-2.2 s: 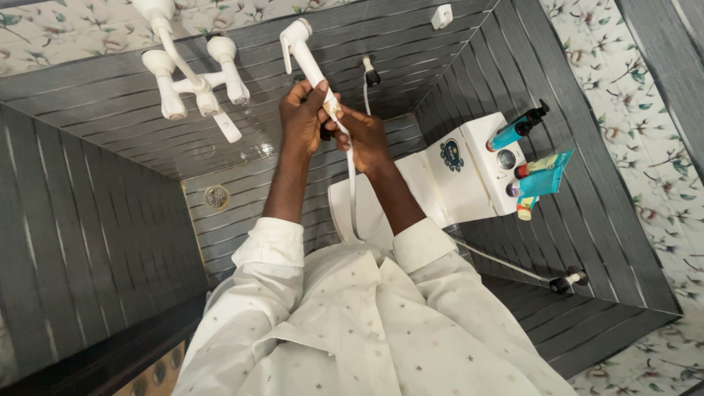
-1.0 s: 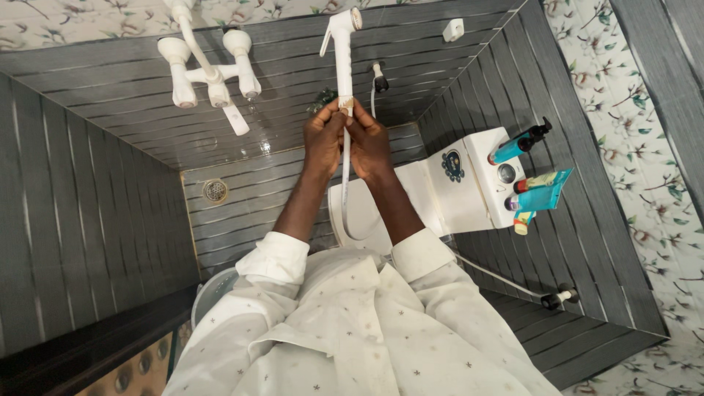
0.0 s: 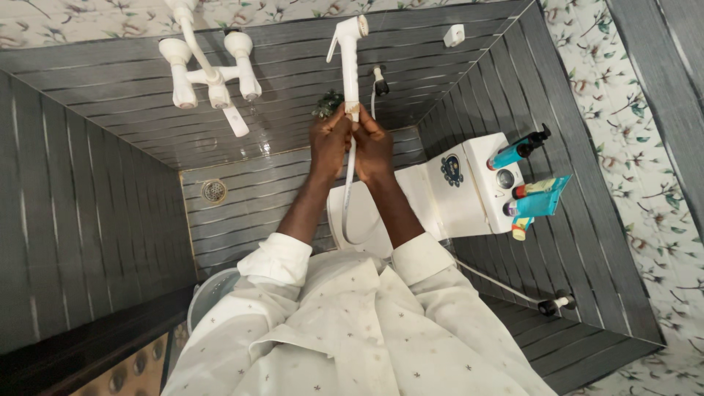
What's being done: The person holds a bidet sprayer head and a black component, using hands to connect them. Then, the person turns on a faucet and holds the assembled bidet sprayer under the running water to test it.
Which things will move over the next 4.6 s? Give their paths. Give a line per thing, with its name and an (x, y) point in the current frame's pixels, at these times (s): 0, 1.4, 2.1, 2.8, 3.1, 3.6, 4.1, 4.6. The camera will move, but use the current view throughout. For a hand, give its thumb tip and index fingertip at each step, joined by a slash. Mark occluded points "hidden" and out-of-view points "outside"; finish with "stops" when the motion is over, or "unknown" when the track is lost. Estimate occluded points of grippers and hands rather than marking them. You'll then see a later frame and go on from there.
white bidet sprayer with hose: (350, 70) (354, 77) (353, 80) (341, 76) stops
black component: (327, 106) (325, 177) (327, 177) (326, 176) (324, 170) (327, 173) (329, 175) (323, 180)
right hand: (352, 124)/(353, 105) (370, 120)/(357, 111) (375, 120)/(356, 120) (365, 114)/(348, 119) (361, 114)/(345, 115) (359, 116)/(344, 110) (359, 115)/(342, 112) (361, 113)/(344, 120)

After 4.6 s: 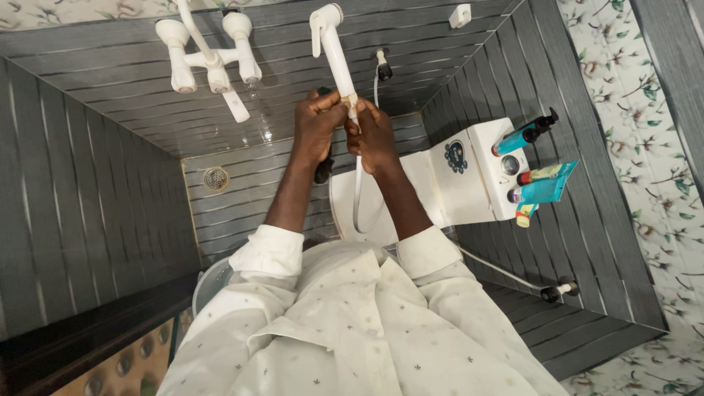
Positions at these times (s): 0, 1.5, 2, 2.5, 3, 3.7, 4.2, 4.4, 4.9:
left hand: (345, 107)/(353, 93) (346, 104)/(351, 92) (349, 106)/(354, 94) (346, 103)/(349, 91) (331, 103)/(343, 105) (340, 98)/(345, 99) (347, 106)/(352, 96) stops

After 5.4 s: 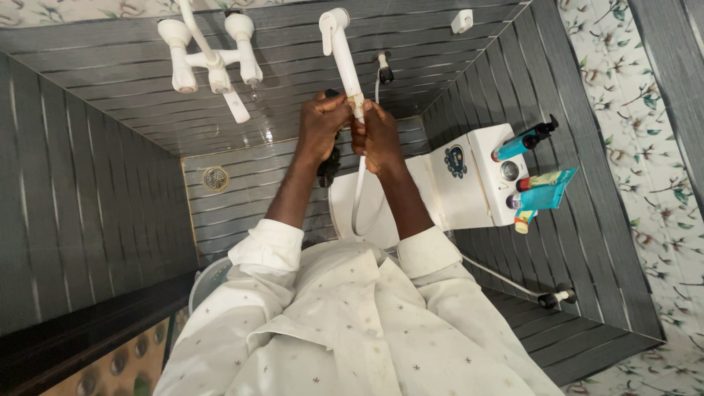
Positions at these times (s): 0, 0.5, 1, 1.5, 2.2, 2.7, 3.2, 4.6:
black component: (329, 167) (330, 97) (328, 166) (329, 169) stops
left hand: (350, 106)/(355, 98) (351, 104)/(354, 99) (346, 99)/(352, 112) (351, 99)/(356, 106) (352, 107)/(357, 101) stops

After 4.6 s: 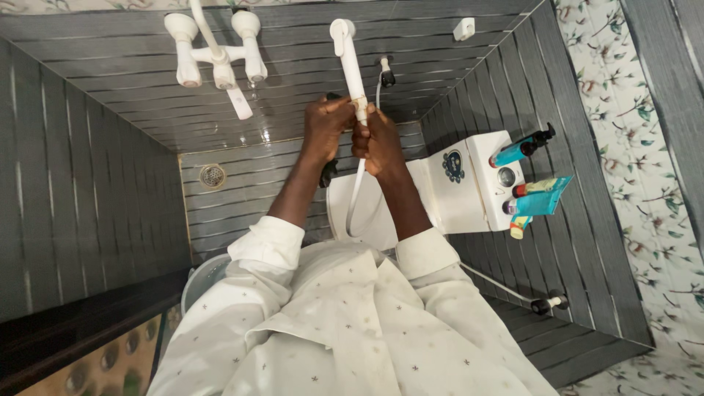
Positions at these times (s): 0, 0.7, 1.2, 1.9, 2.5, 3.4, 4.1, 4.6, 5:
black component: (328, 172) (327, 172) (328, 172) (331, 169) (330, 171) (329, 172) (331, 100) stops

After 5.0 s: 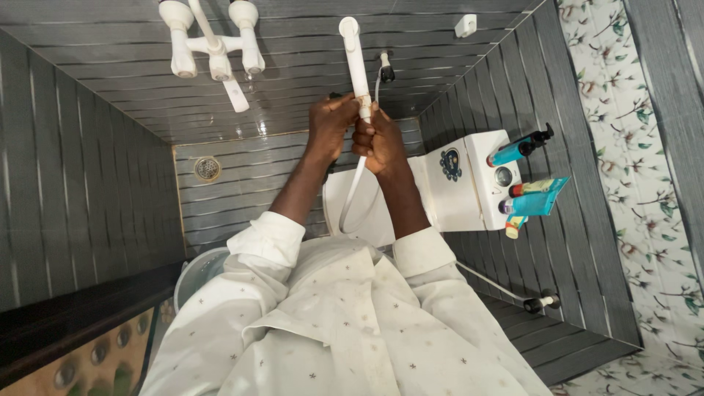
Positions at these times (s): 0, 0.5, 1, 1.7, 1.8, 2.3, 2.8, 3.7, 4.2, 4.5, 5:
black component: (334, 96) (332, 98) (332, 99) (332, 99) (334, 98) (329, 171) stops
left hand: (356, 103)/(362, 96) (353, 102)/(360, 104) (354, 103)/(360, 107) (354, 107)/(361, 106) (352, 105)/(357, 109) (355, 107)/(362, 106) (355, 108)/(362, 104) (357, 103)/(359, 120) (357, 107)/(364, 109) (354, 109)/(362, 106) (355, 107)/(362, 113)

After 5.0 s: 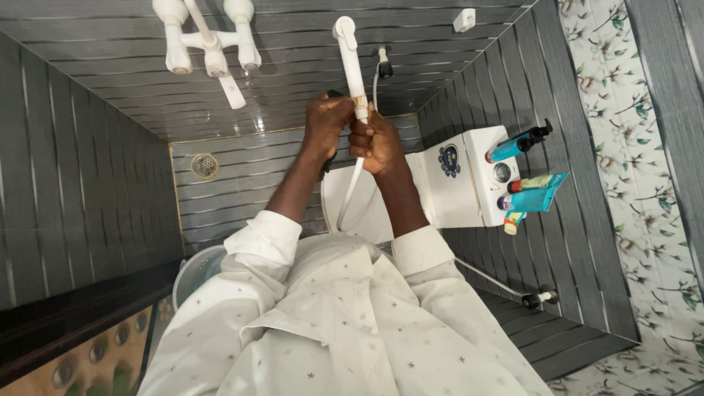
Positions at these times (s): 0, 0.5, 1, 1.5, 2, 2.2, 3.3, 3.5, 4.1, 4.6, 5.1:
black component: (327, 164) (333, 95) (328, 167) (334, 93) (332, 94) (333, 94) (332, 96) (332, 99) (322, 163) stops
left hand: (352, 103)/(359, 108) (347, 97)/(353, 111) (353, 101)/(359, 105) (350, 101)/(356, 109) (351, 105)/(354, 115) (351, 102)/(353, 121) (353, 103)/(357, 116) (351, 105)/(357, 112) (349, 107)/(357, 102) stops
right hand: (372, 104)/(360, 113) (370, 103)/(358, 111) (374, 104)/(364, 115) (373, 102)/(358, 110) (371, 103)/(356, 114) (372, 102)/(356, 113) (371, 103)/(358, 116) (371, 104)/(357, 118) (364, 105)/(348, 105) (361, 105)/(347, 99) (351, 113)/(346, 95)

